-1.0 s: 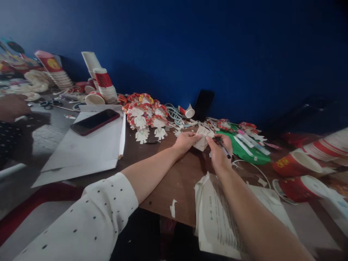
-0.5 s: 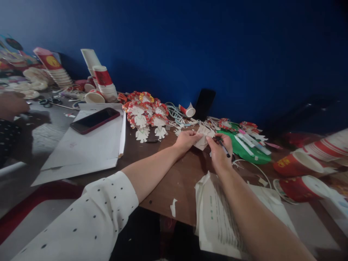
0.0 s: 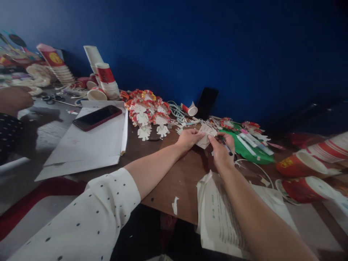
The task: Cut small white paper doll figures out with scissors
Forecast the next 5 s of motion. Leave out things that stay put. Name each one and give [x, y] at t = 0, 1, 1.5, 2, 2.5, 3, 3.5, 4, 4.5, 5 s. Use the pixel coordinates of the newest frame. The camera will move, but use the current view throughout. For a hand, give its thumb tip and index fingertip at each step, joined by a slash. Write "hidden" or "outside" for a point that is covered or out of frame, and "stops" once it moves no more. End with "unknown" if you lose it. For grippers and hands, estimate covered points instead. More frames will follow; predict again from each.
small white paper piece: [206, 135] [206, 135] [207, 136] [211, 135] [213, 135] [214, 135] [214, 135] [212, 136] [209, 138] [210, 144]
ballpoint pen: [226, 146] [226, 146] [227, 146] [229, 145] [231, 144] [233, 145] [233, 144] [230, 144] [229, 143] [233, 142]
left hand: [206, 133]/[203, 136] [206, 133]/[203, 136] [207, 134]/[203, 138] [210, 138]/[207, 138] [212, 139]/[208, 139] [215, 146]/[209, 143] [213, 139]/[208, 140] [213, 138]/[207, 140] [209, 140]/[206, 141] [211, 144]/[206, 144]

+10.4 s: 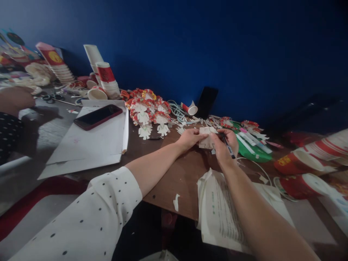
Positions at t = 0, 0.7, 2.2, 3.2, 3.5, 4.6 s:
left hand: [210, 135]/[202, 138] [210, 133]/[204, 136] [210, 137]/[207, 136] [210, 132]/[208, 132] [209, 132]/[209, 132] [207, 134]/[204, 135]

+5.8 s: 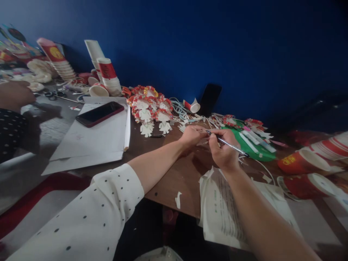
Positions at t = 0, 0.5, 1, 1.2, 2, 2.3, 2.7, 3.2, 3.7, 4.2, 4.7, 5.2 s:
ballpoint pen: [226, 144] [227, 143] [230, 141] [231, 142] [234, 141] [235, 141] [235, 141] [236, 142] [234, 141] [234, 140] [236, 142] [233, 141]
right hand: [212, 134]/[211, 133] [212, 133]/[212, 133] [214, 132]/[214, 132] [215, 132]/[214, 131] [217, 132]/[217, 131] stops

